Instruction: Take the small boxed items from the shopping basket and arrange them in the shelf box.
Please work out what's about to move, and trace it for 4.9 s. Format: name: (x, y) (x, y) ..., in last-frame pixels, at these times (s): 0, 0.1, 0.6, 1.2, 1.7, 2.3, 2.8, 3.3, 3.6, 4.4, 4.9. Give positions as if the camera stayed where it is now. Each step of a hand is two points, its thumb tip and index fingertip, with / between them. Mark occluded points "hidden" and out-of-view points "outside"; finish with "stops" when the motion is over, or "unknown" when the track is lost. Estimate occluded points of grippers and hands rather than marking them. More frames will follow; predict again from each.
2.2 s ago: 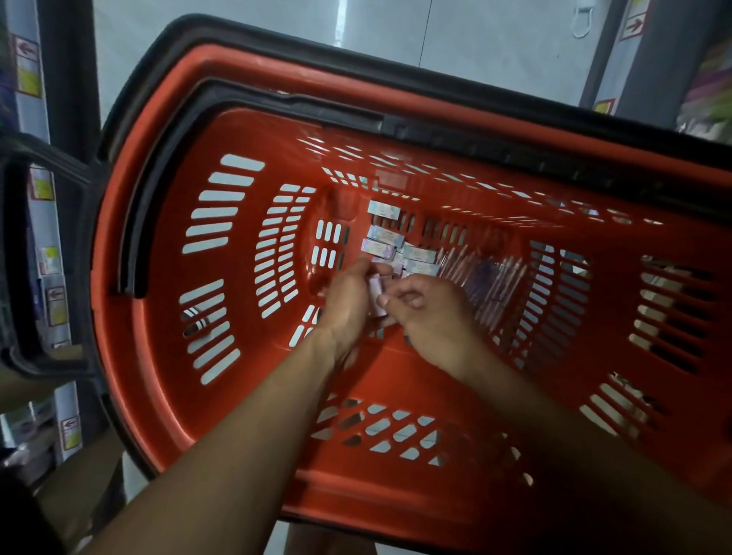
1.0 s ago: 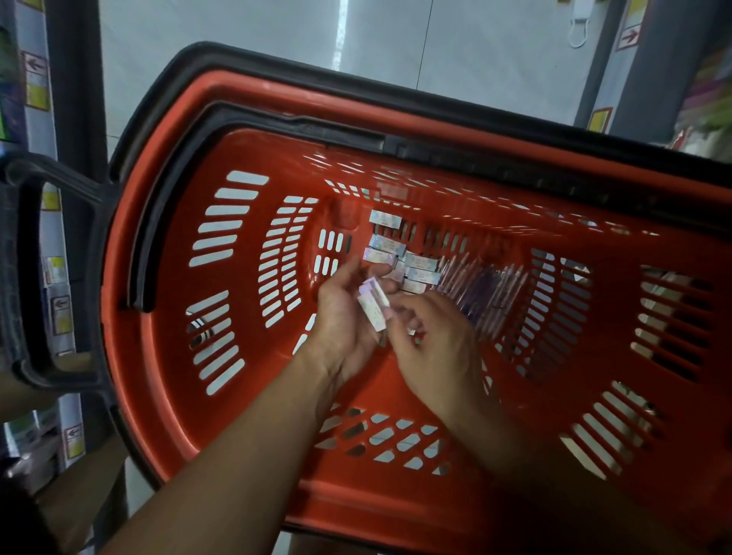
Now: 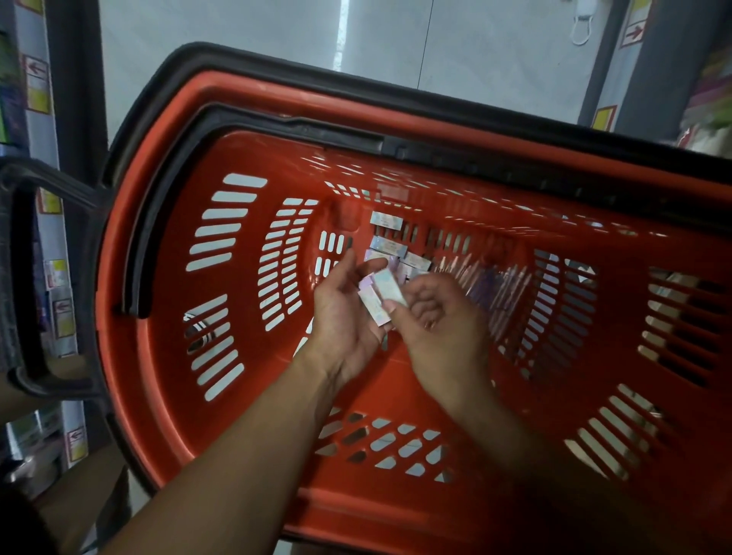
small white and green boxed eraser: (389, 288) (370, 304) (363, 313) (362, 313) (361, 313) (369, 311) (367, 310) (366, 310) (368, 315) hidden hidden
small white and blue boxed eraser: (422, 278) (422, 278) (423, 277) (408, 286) (389, 297) (364, 319) (361, 316) (361, 317) (362, 322) hidden hidden
small white and green boxed eraser: (416, 262) (416, 262) (416, 262) (416, 262) (416, 262) (416, 262) (425, 256) (426, 254) (432, 266) hidden hidden
left hand: (361, 250)/(397, 267) (376, 251)/(399, 268) (361, 258)/(392, 272) (352, 257)/(394, 272) (349, 255)/(390, 267) (371, 256)/(398, 270) (368, 258)/(398, 271) (374, 257)/(398, 270) (380, 269)/(400, 268) unknown
right hand: (387, 305)/(401, 293) (372, 321)/(381, 310) (430, 287)/(431, 260) (427, 287)/(435, 286) (391, 315)/(402, 308) (395, 307)/(393, 311) (433, 258)/(430, 259) (419, 249)/(430, 253) (424, 258)/(426, 265) unknown

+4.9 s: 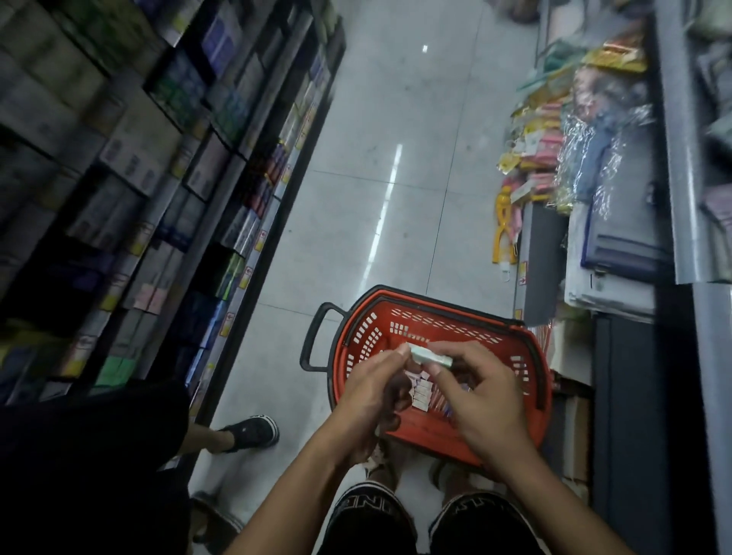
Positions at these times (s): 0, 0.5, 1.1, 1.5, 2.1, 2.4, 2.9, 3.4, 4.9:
small white and green boxed eraser: (430, 357) (399, 397) outside outside hidden hidden hidden hidden hidden
left hand: (409, 344)/(418, 369) (380, 382)/(390, 394) (444, 554)/(454, 535) outside unknown
right hand: (431, 367)/(429, 349) (402, 407)/(394, 389) outside outside unknown

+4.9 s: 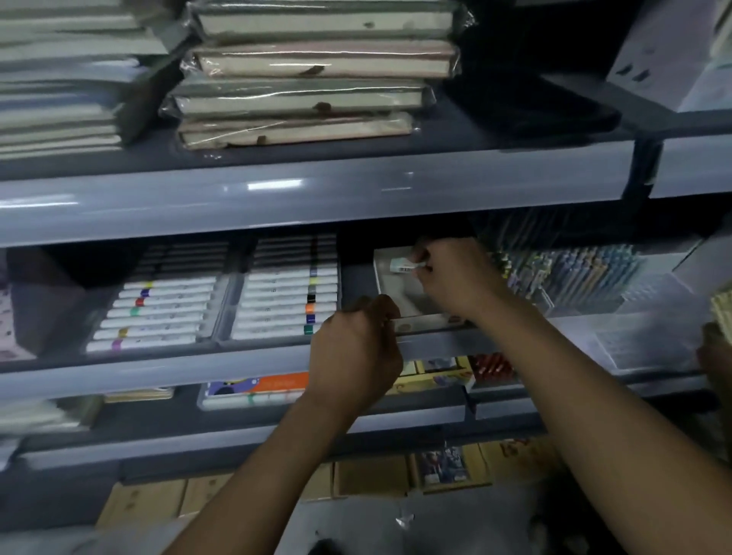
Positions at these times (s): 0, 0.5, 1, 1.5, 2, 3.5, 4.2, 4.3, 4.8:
small white and green boxed eraser: hidden hidden hidden hidden hidden hidden hidden (365, 300) (371, 279)
small white and blue boxed eraser: hidden hidden hidden (351, 292) (390, 278) hidden hidden hidden hidden
small white and green boxed eraser: (405, 266) (385, 269) (388, 268) hidden hidden (395, 267) stops
left hand: (389, 323)/(395, 317) (380, 322)/(390, 319) (363, 304)/(385, 309) (340, 255)/(359, 266) (358, 255)/(364, 269) (389, 310)/(403, 314) (371, 252)/(379, 269) (364, 248)/(378, 266) (361, 252)/(377, 256)
right hand: (416, 268)/(410, 262) (398, 264)/(388, 265) (404, 257)/(403, 264) (357, 316)/(364, 305) (399, 280)/(394, 275) (431, 261)/(430, 259) (409, 255)/(402, 261) (394, 263)/(390, 268) (374, 295)/(379, 285)

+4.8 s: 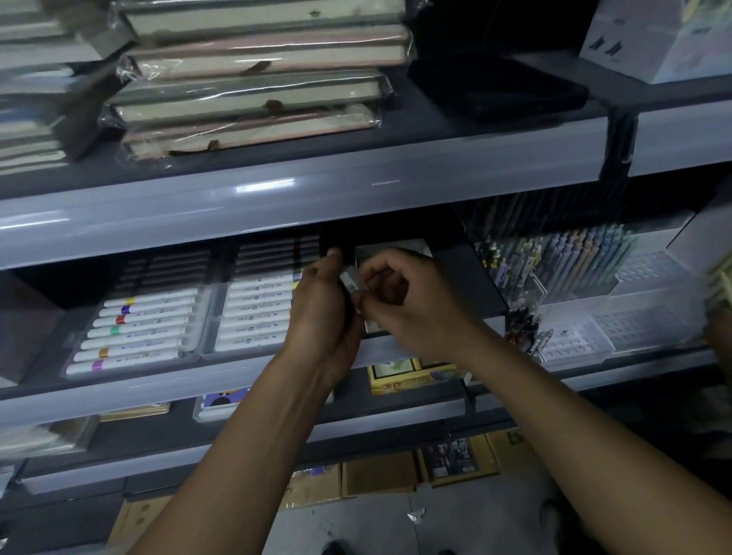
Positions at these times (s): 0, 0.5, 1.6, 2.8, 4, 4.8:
small white and purple boxed eraser: hidden hidden hidden hidden (360, 266) (380, 264)
small white and green boxed eraser: (352, 280) (387, 270) hidden (379, 275) stops
left hand: (340, 253)/(357, 256) (363, 291)/(370, 301) (338, 248)/(364, 265) (376, 315)/(387, 322) (363, 274)/(367, 266) (342, 278)/(361, 277)
right hand: (354, 297)/(359, 286) (385, 280)/(382, 263) (366, 263)/(366, 269) (411, 275)/(411, 276) (369, 295)/(371, 270) (390, 280)/(383, 259)

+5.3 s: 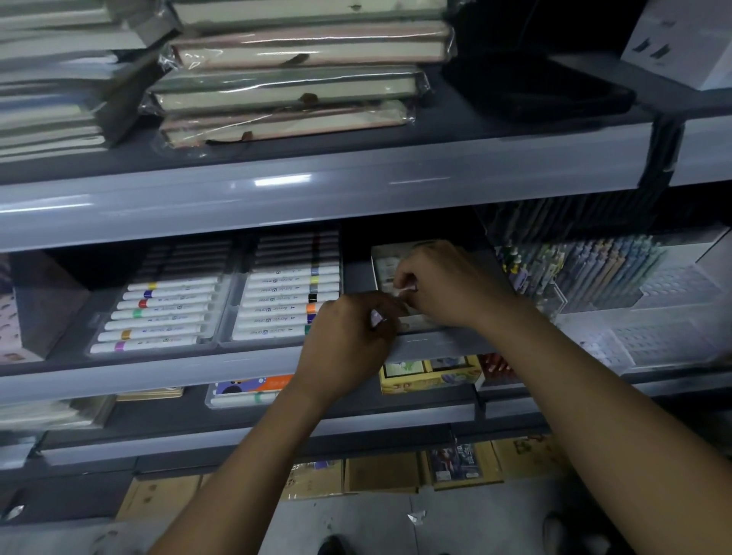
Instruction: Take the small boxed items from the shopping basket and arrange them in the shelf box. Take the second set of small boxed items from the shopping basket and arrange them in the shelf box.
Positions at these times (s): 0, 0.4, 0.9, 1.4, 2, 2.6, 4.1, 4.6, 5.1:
small white and purple boxed eraser: (376, 318) (373, 318) (378, 278) (393, 270) hidden hidden hidden hidden hidden
left hand: (386, 319)/(400, 322) (385, 318)/(397, 324) (362, 272)/(375, 260) (378, 279)/(378, 261) (386, 317)/(393, 317) (326, 354)/(339, 352) outside outside outside
right hand: (404, 297)/(396, 286) (393, 289)/(405, 293) (406, 264)/(404, 271) (405, 276)/(408, 268) (445, 281)/(456, 293) (407, 274)/(418, 291) outside outside outside

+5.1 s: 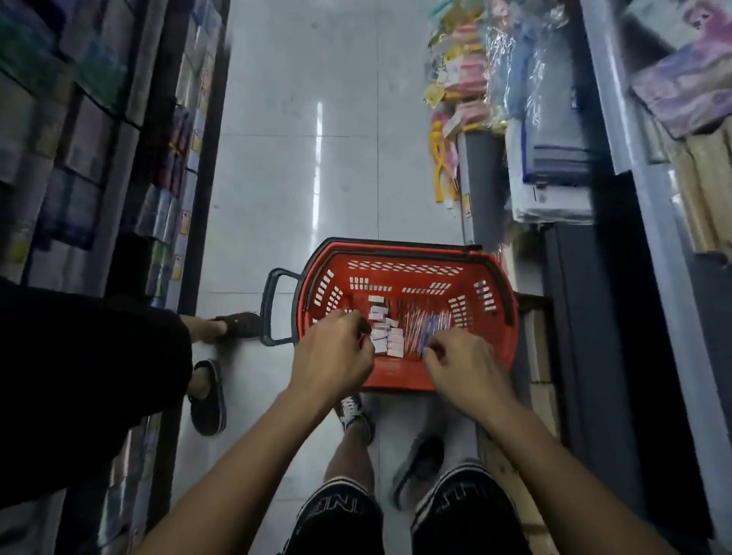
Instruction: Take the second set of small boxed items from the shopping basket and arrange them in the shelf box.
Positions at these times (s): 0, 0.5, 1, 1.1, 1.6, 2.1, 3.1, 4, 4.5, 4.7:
small white and blue boxed eraser: hidden hidden hidden hidden hidden hidden (372, 306) (364, 312) (362, 321) (362, 324)
left hand: (368, 331)/(368, 328) (371, 312)/(374, 312) (368, 312)/(371, 320) (367, 312)/(371, 319) (364, 303)/(369, 308) (356, 315)/(363, 315) (358, 306)/(370, 311) (352, 304)/(369, 310) (355, 308)/(363, 313) (355, 305)/(362, 311)
right hand: (429, 345)/(429, 353) (401, 313)/(396, 315) (383, 313)/(383, 309) (383, 313)/(385, 310) (382, 314)/(377, 314) (375, 317)/(377, 312) (367, 319)/(368, 318) (363, 321)/(366, 315) (380, 328)/(380, 324) (376, 318)/(380, 321)

